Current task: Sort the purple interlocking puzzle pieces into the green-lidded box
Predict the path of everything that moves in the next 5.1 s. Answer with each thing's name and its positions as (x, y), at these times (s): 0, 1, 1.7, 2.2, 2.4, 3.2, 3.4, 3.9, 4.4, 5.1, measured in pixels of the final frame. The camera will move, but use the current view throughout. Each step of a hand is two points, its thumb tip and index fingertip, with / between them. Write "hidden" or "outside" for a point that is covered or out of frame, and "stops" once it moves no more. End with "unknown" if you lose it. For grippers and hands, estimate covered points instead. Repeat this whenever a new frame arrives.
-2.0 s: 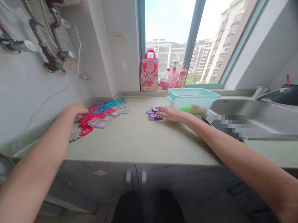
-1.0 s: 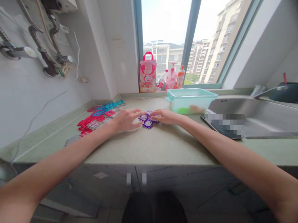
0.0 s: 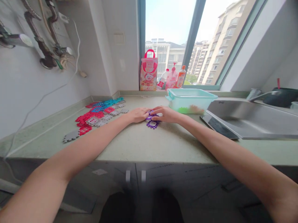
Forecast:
purple puzzle piece: (152, 125) (152, 125) (152, 125) (152, 125) (152, 125) (152, 125) (152, 125) (150, 125) (161, 100) (187, 91)
purple puzzle piece: (153, 117) (152, 118) (159, 121) (157, 118) (157, 118) (157, 117) (152, 118) (152, 122) (161, 98) (187, 91)
left hand: (150, 114)/(153, 111) (147, 115)/(151, 113) (146, 114)/(150, 110) (140, 112)/(135, 115) stops
right hand: (152, 119)/(149, 116) (152, 123)/(150, 120) (155, 115)/(153, 110) (161, 121)/(163, 117) (162, 121)/(163, 117) (157, 121)/(157, 116) (154, 123)/(152, 117) (153, 131)/(151, 123) (160, 105)/(161, 100) (184, 95)/(189, 94)

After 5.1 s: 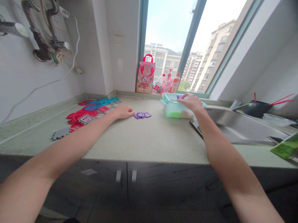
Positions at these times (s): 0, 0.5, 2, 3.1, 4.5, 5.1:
purple puzzle piece: (139, 115) (139, 115) (141, 117) (141, 117) (144, 118) (144, 119)
left hand: (135, 114)/(130, 115) (135, 113)/(130, 115) (138, 115)/(139, 114) (138, 115)/(139, 113) (140, 117)/(138, 113) (138, 115)/(138, 113)
right hand: (177, 101)/(181, 100) (177, 100)/(180, 103) (147, 118)/(147, 116) (146, 120)/(143, 117) stops

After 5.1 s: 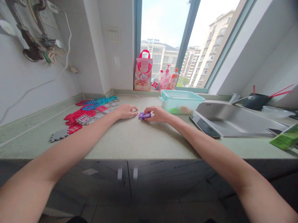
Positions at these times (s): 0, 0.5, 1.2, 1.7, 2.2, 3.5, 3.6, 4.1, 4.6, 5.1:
purple puzzle piece: (146, 115) (165, 88) hidden hidden hidden hidden hidden hidden hidden hidden
purple puzzle piece: (143, 116) (162, 87) hidden hidden hidden hidden hidden hidden hidden hidden
left hand: (137, 113)/(137, 111) (137, 114)/(137, 111) (137, 114)/(137, 111) (137, 114)/(137, 112) (120, 105)/(111, 104) (118, 101)/(114, 104) (115, 102)/(110, 103) (109, 111)/(104, 109) (103, 102)/(94, 97) (106, 111)/(100, 105)
right hand: (146, 119)/(144, 115) (164, 93)/(163, 86) (172, 94)/(174, 96) (151, 116)/(153, 118) (153, 119)/(154, 119) stops

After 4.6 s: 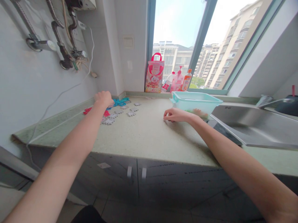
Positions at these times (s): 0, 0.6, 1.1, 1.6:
left hand: (117, 103)/(109, 98) (119, 111)/(114, 106) (126, 93)/(125, 96) unknown

